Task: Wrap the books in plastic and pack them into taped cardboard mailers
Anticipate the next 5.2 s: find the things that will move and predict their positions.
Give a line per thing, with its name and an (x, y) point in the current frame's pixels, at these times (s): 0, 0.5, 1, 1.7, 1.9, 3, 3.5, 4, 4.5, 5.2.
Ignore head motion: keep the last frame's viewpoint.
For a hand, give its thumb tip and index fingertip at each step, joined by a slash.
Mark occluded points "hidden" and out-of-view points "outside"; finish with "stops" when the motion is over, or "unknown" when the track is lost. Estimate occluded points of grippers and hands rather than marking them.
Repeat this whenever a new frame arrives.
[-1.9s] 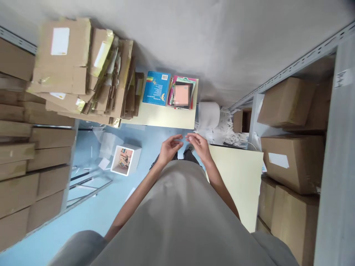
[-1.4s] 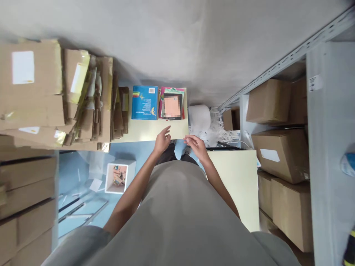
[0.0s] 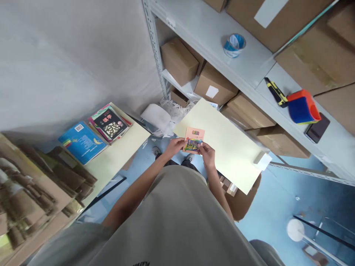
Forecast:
small pink book: (194, 140) (233, 142) (234, 137) (232, 133) (232, 131) (230, 140) (233, 141) (229, 140) (229, 139) (231, 141)
left hand: (188, 142)/(189, 143) (229, 151)/(225, 143) (233, 139)/(228, 138) (228, 132)/(221, 132) (230, 136)/(225, 134) (225, 138)/(222, 130) (227, 136)/(225, 138) (225, 138)/(224, 133) (228, 132)/(225, 133) (236, 146)/(237, 139)
right hand: (198, 144)/(197, 145) (234, 146)/(226, 148) (245, 144)/(239, 140) (243, 138)/(235, 137) (236, 136)/(231, 134) (238, 142)/(230, 141) (245, 146)/(237, 143) (246, 146)/(238, 142) (248, 146)/(235, 144) (232, 149)/(230, 143)

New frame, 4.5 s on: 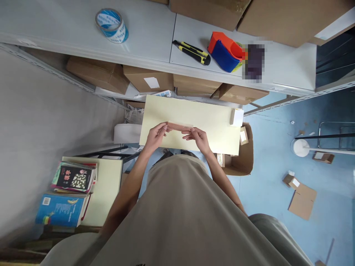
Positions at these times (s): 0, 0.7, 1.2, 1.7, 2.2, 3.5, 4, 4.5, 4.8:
small pink book: (179, 128) (189, 125) (163, 120) (157, 108) stops
white foam wrap sheet: hidden hidden hidden hidden hidden (125, 123) (142, 122) (137, 118) (123, 120)
left hand: (168, 126)/(171, 125) (189, 131)/(188, 122) (159, 125)/(157, 122) (149, 116)/(150, 113) (139, 135)/(138, 130) (140, 129)/(140, 130) unknown
right hand: (192, 128)/(186, 130) (191, 133)/(190, 125) (164, 125)/(166, 121) (156, 112)/(160, 111) (164, 125)/(167, 125) (129, 122)/(131, 122) (145, 119)/(145, 120) (140, 119)/(143, 116) (114, 112)/(121, 114)

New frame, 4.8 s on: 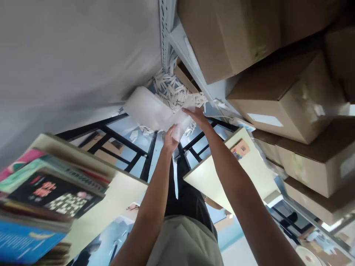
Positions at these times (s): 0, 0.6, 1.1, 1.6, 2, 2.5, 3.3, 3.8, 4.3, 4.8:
small pink book: (240, 150) (240, 150) (240, 150) (240, 150) (240, 150) (240, 150) (258, 187) (269, 209) (252, 200) (251, 199)
white foam wrap sheet: (180, 122) (191, 175) hidden (278, 223) (233, 187) (227, 183) (222, 182) stops
left hand: (175, 125)/(179, 125) (189, 234)/(198, 197) unknown
right hand: (182, 109)/(184, 113) (253, 220)/(224, 173) unknown

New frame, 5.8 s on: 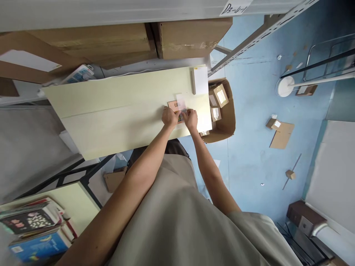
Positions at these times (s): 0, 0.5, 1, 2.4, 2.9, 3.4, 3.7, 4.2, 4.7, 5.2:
small pink book: (176, 110) (177, 107) (166, 108) (151, 117) stops
white foam wrap sheet: (180, 106) (175, 103) (166, 106) (152, 118) (151, 120) stops
left hand: (179, 112)/(170, 108) (180, 109)/(178, 108) (162, 115)/(162, 114) (145, 126)/(145, 122) (144, 125)/(143, 119) (78, 99)/(108, 113) (41, 80)/(68, 62) (89, 112)/(92, 98) (101, 123)/(111, 116) (104, 124)/(110, 116)
right hand: (184, 112)/(186, 112) (181, 113)/(180, 115) (165, 123)/(164, 119) (159, 121)/(160, 117) (160, 122)/(159, 117) (143, 88)/(143, 82) outside outside outside outside

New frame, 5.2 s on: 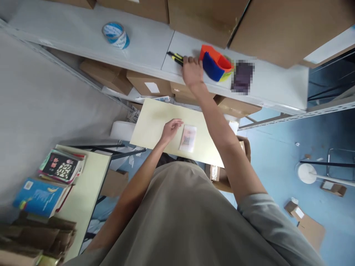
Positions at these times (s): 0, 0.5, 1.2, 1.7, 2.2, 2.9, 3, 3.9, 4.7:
yellow and black utility knife: (179, 59) (190, 127) (185, 131) (184, 132) (181, 149) (192, 107) (188, 74) (183, 60) (183, 60)
left hand: (180, 123)/(181, 122) (180, 142)/(181, 140) (175, 135)/(182, 129) (177, 135)/(182, 128) (177, 139)/(182, 128) (180, 118)/(183, 108) (182, 100)/(184, 84) (182, 145)/(183, 139) (185, 132)/(183, 134)
right hand: (182, 60)/(186, 57) (189, 133)/(192, 125) (184, 134)/(186, 127) (183, 137)/(185, 129) (181, 154)/(181, 146) (187, 114)/(194, 107) (186, 83)/(192, 74) (193, 135)/(196, 134) (197, 132)/(196, 132)

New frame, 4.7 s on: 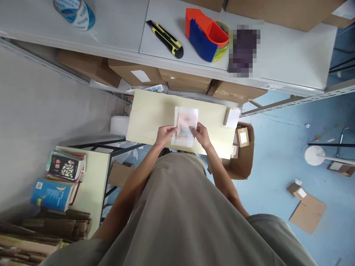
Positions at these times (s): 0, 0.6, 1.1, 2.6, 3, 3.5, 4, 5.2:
small pink book: (186, 126) (165, 117) (152, 122) (143, 106) stops
white foam wrap sheet: (185, 127) (164, 116) (151, 124) (143, 107) stops
left hand: (179, 127)/(178, 129) (170, 133)/(165, 120) (144, 125)/(150, 125) (135, 109)/(138, 107) (126, 120)/(126, 113) (107, 156)/(107, 150) (60, 208)/(68, 197) outside
right hand: (191, 126)/(190, 125) (167, 122)/(169, 127) (158, 119)/(162, 130) (147, 111)/(149, 107) (142, 118)/(143, 117) (116, 146)/(118, 145) (64, 200)/(75, 191) outside

